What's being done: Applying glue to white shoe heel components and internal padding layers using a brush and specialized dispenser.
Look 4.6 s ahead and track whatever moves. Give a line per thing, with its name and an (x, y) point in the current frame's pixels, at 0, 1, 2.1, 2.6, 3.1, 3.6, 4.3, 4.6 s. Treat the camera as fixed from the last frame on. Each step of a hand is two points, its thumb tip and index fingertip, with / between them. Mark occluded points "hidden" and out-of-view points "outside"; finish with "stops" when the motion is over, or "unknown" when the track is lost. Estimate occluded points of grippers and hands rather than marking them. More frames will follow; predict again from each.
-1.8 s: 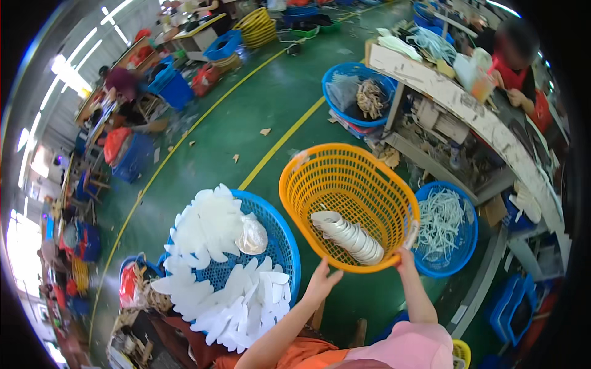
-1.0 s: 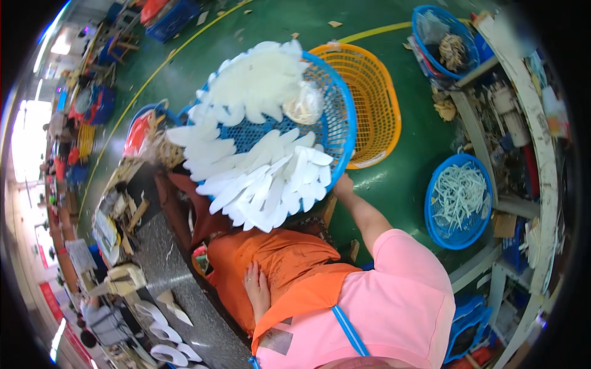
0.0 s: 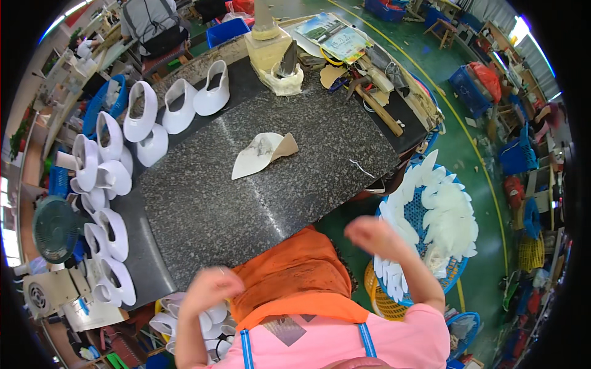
curved beige and white shoe piece: (263, 153) (274, 148) (251, 162) stops
whitish dried glue strip: (286, 85) (286, 85) (286, 85) (286, 85) (286, 85) (286, 85) (270, 85) (275, 92)
yellowish glue dispenser: (272, 61) (272, 61) (272, 61) (272, 61) (272, 65) (278, 66) (274, 64) (283, 52)
left hand: (238, 288)/(237, 283) (233, 182)/(237, 178) (228, 177)/(233, 170) (222, 177)/(224, 170) (263, 39)/(240, 26) (277, 39)/(250, 25) (274, 39)/(248, 24) (280, 40)/(257, 23)
right hand: (352, 240)/(351, 236) (289, 136)/(288, 130) (302, 36)/(304, 41) (285, 51)/(295, 53) (298, 69)/(304, 71) (304, 110)/(305, 106) (273, 78)/(276, 77) (273, 78)/(275, 77)

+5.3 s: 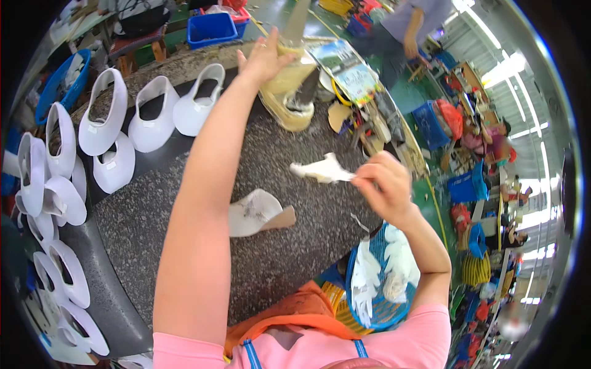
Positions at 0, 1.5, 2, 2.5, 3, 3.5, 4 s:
round blue basket of white pieces: (382, 272) (419, 250) (406, 249) (404, 252) (397, 303) (377, 304) (394, 302)
whitish dried glue strip: (321, 170) (356, 271) hidden hidden hidden hidden hidden
left hand: (295, 57)/(273, 30) (396, 240)/(393, 239) (387, 263)/(385, 263) (374, 277)/(369, 275) (310, 274)/(311, 271) (305, 265)/(304, 263) (286, 277)/(286, 273)
right hand: (354, 185)/(361, 179) (359, 283)/(360, 283) (380, 291)/(374, 287) (389, 299)/(389, 294) (363, 333)/(364, 330) (337, 328)/(333, 327) (376, 255)/(382, 250)

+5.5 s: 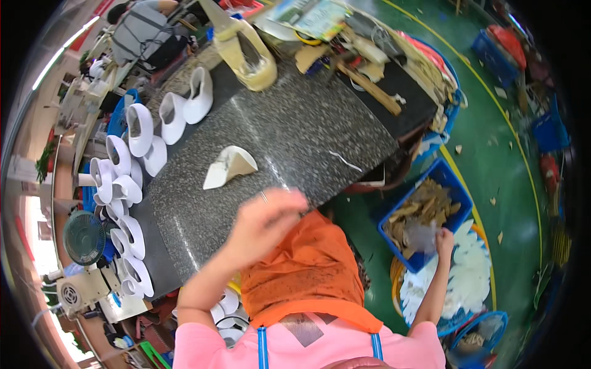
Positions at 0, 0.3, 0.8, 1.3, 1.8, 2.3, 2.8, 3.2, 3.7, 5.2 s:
dark glue brush: (248, 51) (241, 56) (235, 75) (207, 88) (411, 212) (411, 226) (407, 231) (409, 239) (403, 229) (406, 224)
clear plastic bag: (422, 237) (423, 228) (418, 229) (413, 231) (425, 215) (443, 227) (430, 231) (442, 236) (431, 235) (439, 230)
left hand: (292, 212)/(298, 198) (237, 42)/(226, 44) (225, 81)/(225, 75) (203, 111)/(200, 99) (396, 226)/(398, 218) (402, 239)/(402, 232) (405, 242)/(404, 245) (407, 237)/(402, 253) (398, 226)/(397, 244) (396, 223)/(406, 240)
right hand: (436, 234)/(436, 230) (442, 223)/(443, 219) (436, 223)/(438, 213) (430, 225)/(430, 221) (432, 219)/(429, 217) (437, 232)/(430, 226) (430, 220)/(424, 224) (441, 219)/(432, 228) (419, 220)/(417, 215) (435, 217)/(428, 212)

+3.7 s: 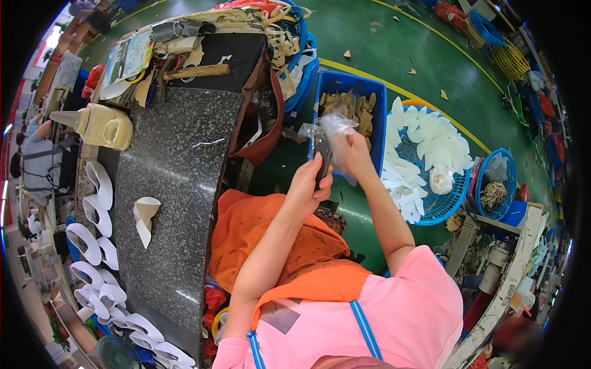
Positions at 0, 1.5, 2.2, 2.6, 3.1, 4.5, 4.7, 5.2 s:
dark glue brush: (320, 153) (321, 147) (308, 148) (320, 155) (324, 151) (314, 157) (313, 157) (308, 157)
clear plastic bag: (334, 137) (345, 127) (335, 125) (349, 127) (356, 108) (336, 115) (330, 126) (339, 123)
left hand: (315, 154)/(328, 169) (310, 153)/(334, 160) (322, 156)/(311, 157) (334, 165)/(324, 162) (332, 170)/(330, 163) (318, 169)/(322, 167) (314, 170)/(320, 166) (310, 170)/(318, 164)
right hand: (334, 135)/(331, 132) (352, 121)/(343, 122) (351, 131)/(337, 123) (330, 147)/(328, 146) (346, 123)/(345, 129) (327, 135)/(324, 130) (329, 133)/(329, 126) (328, 140)/(323, 135)

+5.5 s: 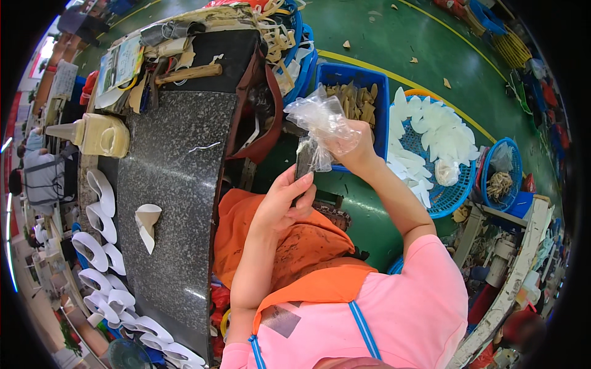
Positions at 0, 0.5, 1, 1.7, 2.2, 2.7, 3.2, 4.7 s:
dark glue brush: (304, 161) (291, 147) (282, 151) (275, 175) (291, 174) (290, 174) (203, 140) (198, 117)
clear plastic bag: (321, 125) (321, 118) (391, 97) (332, 135) (332, 135) (332, 135) (332, 135) (338, 139)
left hand: (308, 175)/(316, 169) (298, 159)/(304, 155) (291, 163)/(291, 168) (280, 189)/(280, 191) (293, 189)/(292, 193) (292, 188)/(291, 193) (206, 164)/(203, 161) (272, 195)/(276, 184)
right hand: (319, 136)/(318, 126) (324, 137)/(329, 142) (375, 105)/(370, 112) (335, 113)/(337, 126) (361, 89)/(359, 91) (330, 117)/(333, 116) (368, 107)/(368, 107) (350, 126)/(349, 123)

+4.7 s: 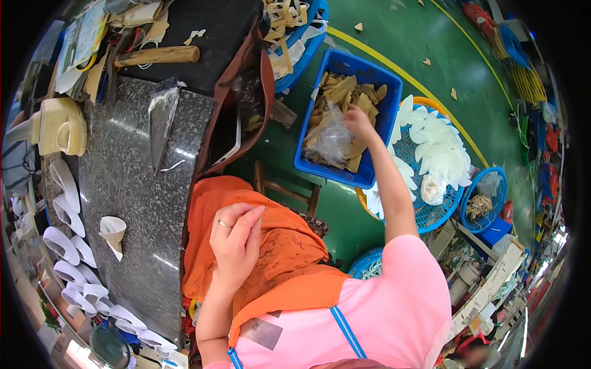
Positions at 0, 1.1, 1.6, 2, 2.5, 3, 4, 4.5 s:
cone-shaped dispenser cap: (23, 131) (23, 131) (23, 131) (23, 131) (23, 131) (23, 131) (89, 185) (99, 176)
clear plastic bag: (330, 138) (362, 144) (230, 240) (255, 232) (233, 238) (125, 297) (131, 225) (167, 243)
left hand: (250, 221)/(255, 212) (275, 217)/(277, 208) (305, 202)/(245, 150) (260, 168)/(263, 158) (304, 170)/(278, 123) (164, 207)/(162, 193) (93, 195)/(76, 183) (60, 125)/(47, 105)
right hand: (343, 121)/(343, 118) (374, 110)/(367, 105) (306, 126)/(300, 109) (329, 101)/(323, 87) (303, 121)/(302, 105) (174, 180)/(164, 157) (221, 148)/(217, 146) (263, 155)/(260, 146)

